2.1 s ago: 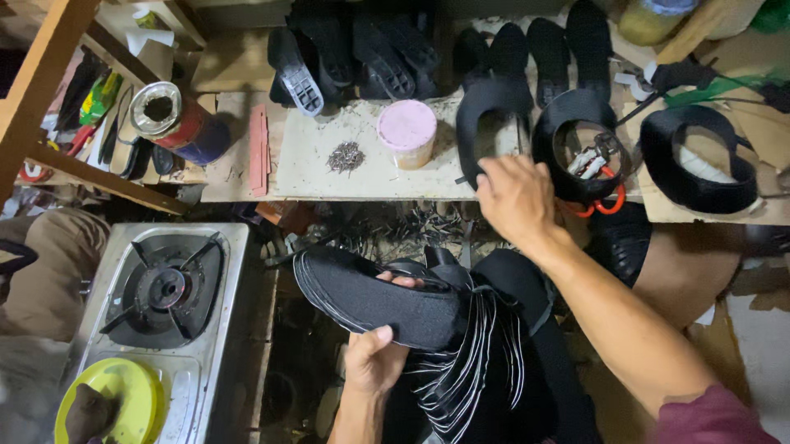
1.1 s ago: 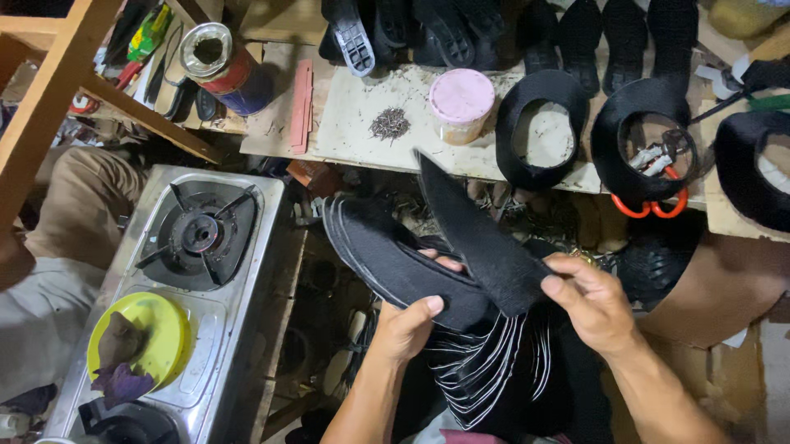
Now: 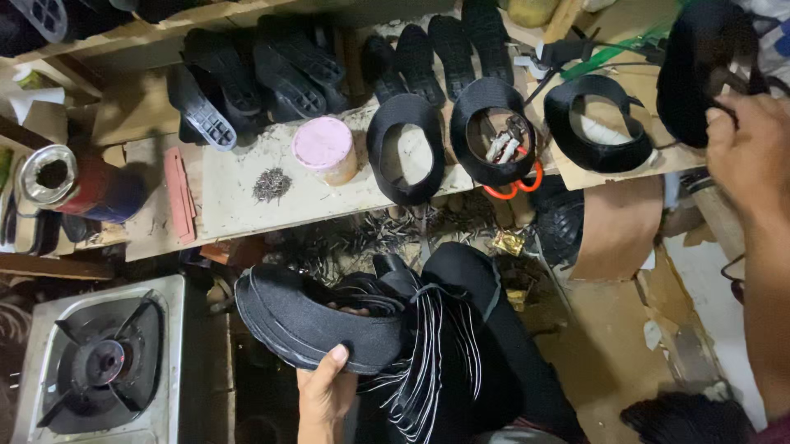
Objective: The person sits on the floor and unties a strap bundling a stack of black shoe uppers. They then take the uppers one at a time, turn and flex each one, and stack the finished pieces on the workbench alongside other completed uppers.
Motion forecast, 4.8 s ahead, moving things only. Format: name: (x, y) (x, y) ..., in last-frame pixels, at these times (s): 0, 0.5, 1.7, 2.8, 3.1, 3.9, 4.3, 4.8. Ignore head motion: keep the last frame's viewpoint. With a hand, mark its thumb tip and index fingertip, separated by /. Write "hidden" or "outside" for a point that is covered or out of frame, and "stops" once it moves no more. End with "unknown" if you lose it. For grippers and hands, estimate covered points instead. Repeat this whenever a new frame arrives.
black shoe upper: (710, 72) (620, 76) (646, 88) stops
black shoe upper: (492, 132) (492, 132) (478, 129) (521, 171) (522, 171) (582, 140) (519, 113) (494, 135)
left hand: (343, 350)/(334, 311) (338, 345)/(333, 308) (335, 352)/(328, 313) (322, 356)/(315, 322) (324, 355)/(319, 319) (327, 356)/(323, 322) (329, 356)/(325, 323) (324, 361)/(321, 327)
right hand: (716, 116)/(718, 101) (661, 136)/(664, 124) (497, 167)/(498, 152) (644, 171)/(627, 169) (645, 172)/(627, 170) (666, 169)/(651, 147) (544, 165)/(550, 132) (513, 171)/(513, 151)

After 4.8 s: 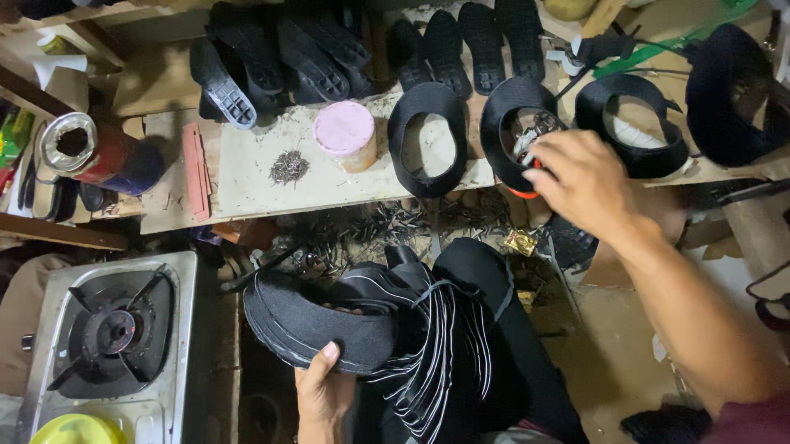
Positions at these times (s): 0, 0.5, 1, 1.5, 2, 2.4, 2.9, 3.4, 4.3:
stack of black shoe uppers: (321, 323) (319, 322) (322, 320) (319, 317) (340, 281) (342, 293) (353, 290) (349, 284) (329, 313)
black shoe upper: (631, 125) (693, 101) (652, 105) (662, 98) (653, 121) (647, 135) (606, 118) (608, 126) (608, 126)
black shoe upper: hidden hidden hidden hidden hidden hidden hidden (402, 248) (502, 169)
left hand: (332, 350)/(330, 316) (333, 347)/(328, 311) (336, 347)/(331, 310) (337, 339)/(332, 305) (369, 311)/(356, 267) (370, 327)/(358, 282) (378, 322)/(368, 281) (391, 312)/(388, 272) (349, 334)/(346, 297)
right hand: (540, 172)/(541, 151) (757, 132)/(748, 123) (767, 139)/(747, 143) (704, 150)/(706, 140) (573, 166)/(579, 160) (633, 178)/(640, 173) (623, 151)/(632, 138) (477, 270)/(470, 252) (553, 210)/(539, 200)

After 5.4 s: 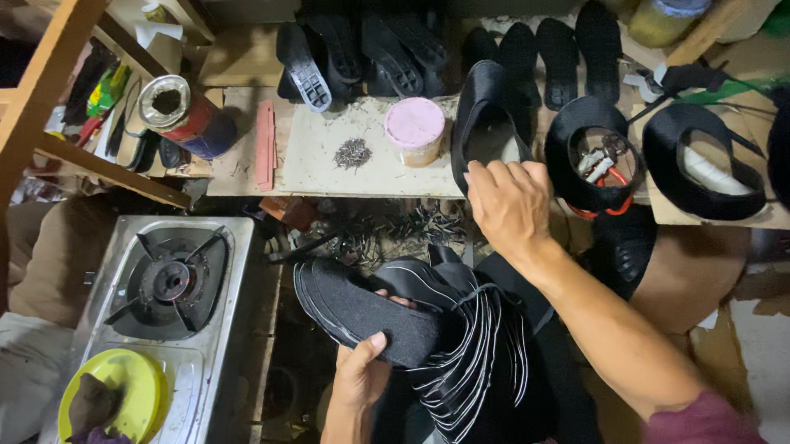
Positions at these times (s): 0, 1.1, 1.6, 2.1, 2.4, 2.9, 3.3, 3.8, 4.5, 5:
stack of black shoe uppers: (364, 313) (352, 299) (357, 306) (358, 307) (357, 309) (347, 315) (355, 305) (360, 287) (350, 312) (364, 308)
black shoe upper: (491, 126) (481, 144) (481, 144) (481, 144) (481, 144) hidden hidden hidden hidden hidden
black shoe upper: hidden (467, 215) (553, 161) (595, 149) (577, 136) (495, 134) stops
black shoe upper: hidden hidden hidden hidden hidden hidden hidden (393, 269) (760, 146) outside
left hand: (381, 338)/(384, 294) (388, 329)/(383, 284) (389, 335)/(382, 290) (390, 336)/(386, 292) (387, 337)/(381, 294) (374, 339)/(368, 299) (384, 328)/(381, 292) (410, 326)/(413, 282) (389, 347)/(382, 304) (404, 345)/(400, 301)
right hand: (471, 179)/(473, 167) (558, 234)/(536, 216) (597, 215)/(581, 200) (656, 215)/(633, 198) (551, 223)/(561, 193) (483, 192)/(483, 172) (479, 193)/(483, 155) (464, 295)/(459, 267) (773, 255)/outside outside

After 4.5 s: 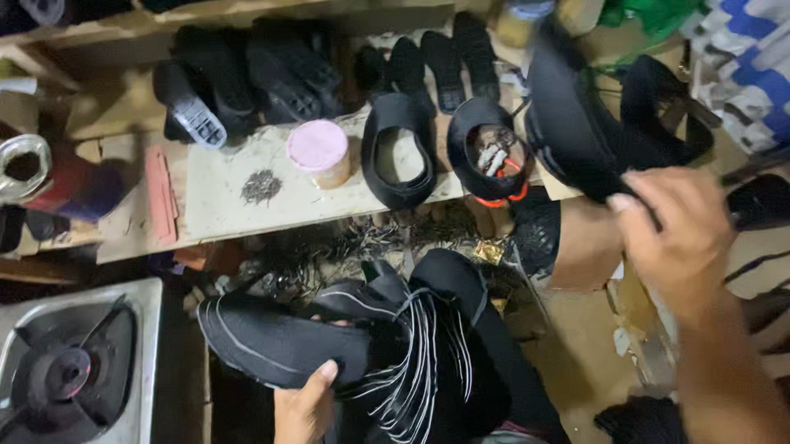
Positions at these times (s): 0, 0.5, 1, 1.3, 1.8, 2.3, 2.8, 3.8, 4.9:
stack of black shoe uppers: (284, 343) (298, 335) (306, 293) (302, 319) (314, 320) (317, 316) (316, 322) (319, 323) (333, 294)
black shoe upper: (580, 117) (644, 108) (634, 110) (626, 111) (609, 114) stops
black shoe upper: hidden hidden (365, 268) (426, 234) (430, 213) (470, 178) (632, 103) (559, 129) (551, 124)
left hand: (331, 368)/(318, 326) (346, 361)/(335, 319) (381, 331)/(381, 294) (352, 349)/(337, 294) (353, 350)/(340, 297) (356, 350)/(344, 298) (367, 367)/(340, 302) (365, 366)/(343, 305) (395, 327)/(366, 267)
right hand: (622, 202)/(632, 187) (642, 140)/(657, 112) (438, 294)/(432, 269) (501, 234)/(488, 221) (509, 220)/(494, 212) (524, 219)/(511, 209) (639, 158)/(639, 149) (569, 174)/(576, 174) (424, 307)/(417, 288)

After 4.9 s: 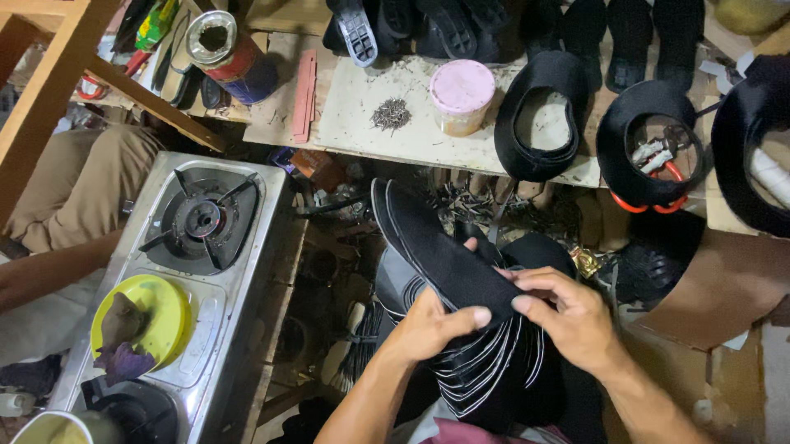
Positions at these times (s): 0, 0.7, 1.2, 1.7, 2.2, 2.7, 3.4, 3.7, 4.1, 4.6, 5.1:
stack of black shoe uppers: (432, 257) (408, 265) (409, 268) (423, 273) (410, 276) (416, 277) hidden hidden hidden hidden hidden
black shoe upper: (454, 257) (559, 203) (660, 167) (681, 166) (556, 102) (543, 114) stops
black shoe upper: hidden hidden hidden hidden hidden hidden (486, 223) (533, 241) (525, 239) (550, 249) (710, 196)
black shoe upper: hidden hidden hidden hidden hidden hidden (438, 256) (406, 263) (417, 268) (436, 253) (435, 266)
left hand: (486, 315)/(472, 243) (440, 305)/(434, 248) (439, 303)/(428, 250) (448, 315)/(436, 262) (436, 314)/(422, 263) (443, 321)/(427, 261) (467, 304)/(464, 272) (433, 311)/(422, 263) (443, 314)/(439, 278) (456, 304)/(455, 256) (448, 326)/(445, 281)
right hand: (517, 306)/(517, 283) (617, 254)/(613, 246) (697, 237)/(704, 214) (738, 237)/(736, 213) (534, 169)/(541, 160) (529, 161)/(536, 149) (550, 244)/(547, 227) (625, 218)/(596, 208) (628, 221)/(614, 239) (616, 271)/(608, 253) outside

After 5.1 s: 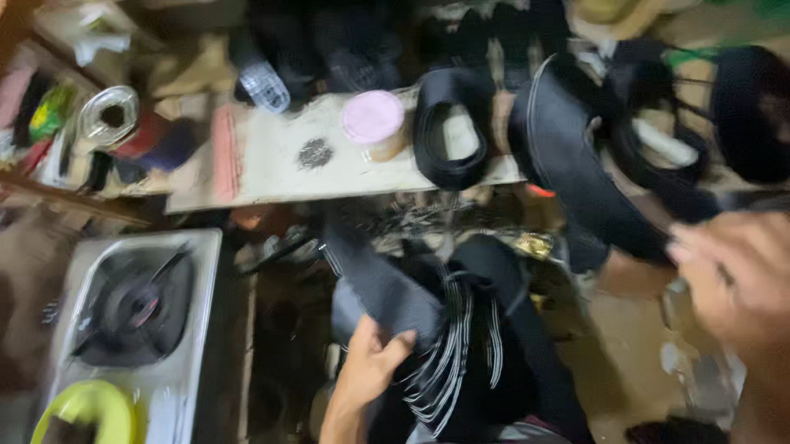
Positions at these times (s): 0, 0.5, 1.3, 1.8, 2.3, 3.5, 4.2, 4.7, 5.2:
black shoe upper: (586, 160) (770, 119) (728, 119) (699, 120) hidden hidden hidden hidden hidden
black shoe upper: (383, 281) (386, 290) (434, 258) (566, 179) (628, 121) (536, 119) stops
stack of black shoe uppers: hidden hidden (380, 297) (380, 297) (380, 297) (382, 301) (356, 372) (268, 358) (401, 323)
left hand: (409, 336)/(398, 293) (406, 343)/(395, 301) (466, 326)/(466, 284) unknown
right hand: (684, 254)/(687, 238) outside (496, 306)/(489, 279) (644, 252)/(648, 237) (669, 194)/(670, 180) (486, 425)/(473, 358) (431, 368)/(418, 347) (459, 397)/(438, 365) (457, 369)/(455, 320)

